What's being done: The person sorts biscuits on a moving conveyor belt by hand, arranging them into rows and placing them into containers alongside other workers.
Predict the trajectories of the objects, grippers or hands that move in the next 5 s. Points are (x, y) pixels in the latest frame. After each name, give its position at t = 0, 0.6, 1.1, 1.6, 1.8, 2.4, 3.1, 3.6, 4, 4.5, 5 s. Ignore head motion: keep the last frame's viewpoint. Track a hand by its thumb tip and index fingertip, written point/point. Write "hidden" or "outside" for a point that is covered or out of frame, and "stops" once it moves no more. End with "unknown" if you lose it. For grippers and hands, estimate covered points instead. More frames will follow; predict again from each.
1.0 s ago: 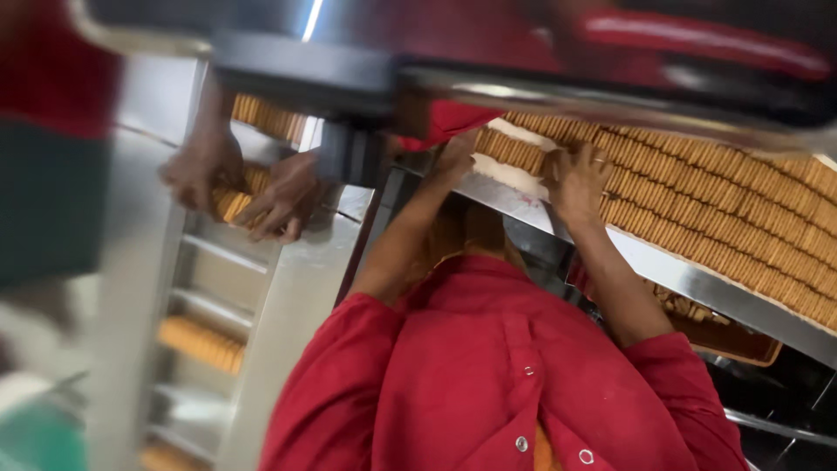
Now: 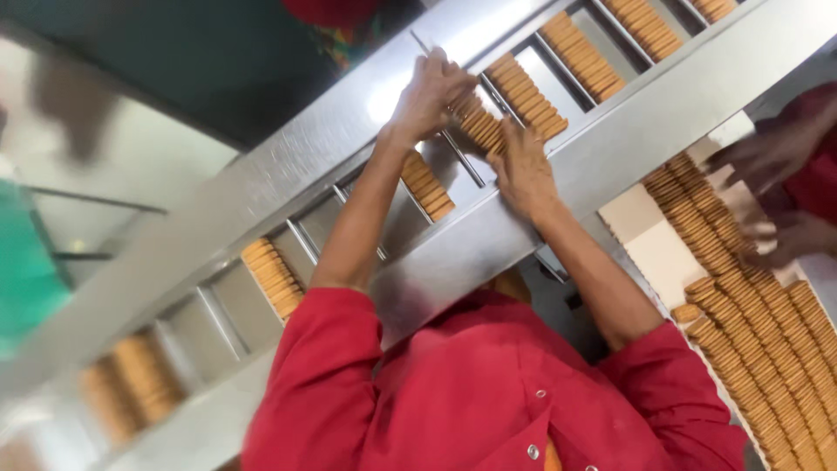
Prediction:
stack of biscuits: (480, 124) (487, 76) (551, 62) hidden hidden hidden hidden hidden hidden hidden hidden
stack of biscuits: hidden (711, 323) (711, 323) (696, 331) (684, 321) (635, 272) (479, 151) (616, 140) (616, 140) hidden hidden
stack of biscuits: hidden hidden (738, 319) (738, 319) (738, 319) (738, 319) (738, 319) (738, 319) (711, 317) (684, 303) (626, 250)
left hand: (456, 114)/(481, 81) (458, 29)/(454, 35) (623, 279)/(643, 258) (633, 310)/(671, 290) (629, 303)/(663, 278) (598, 248)/(624, 229) (451, 148)/(459, 126) (632, 283)/(663, 257) (647, 286)/(675, 273) (640, 270)/(659, 268) (577, 232)/(604, 209)
right hand: (495, 155)/(516, 113) (576, 301)/(593, 279) (693, 358)/(744, 351) (694, 368)/(721, 355) (689, 360)/(707, 345) (627, 293)/(660, 262) (542, 284)/(551, 259) (696, 340)/(752, 334) (701, 347)/(740, 339) (674, 332)/(702, 311) (616, 268)/(655, 238)

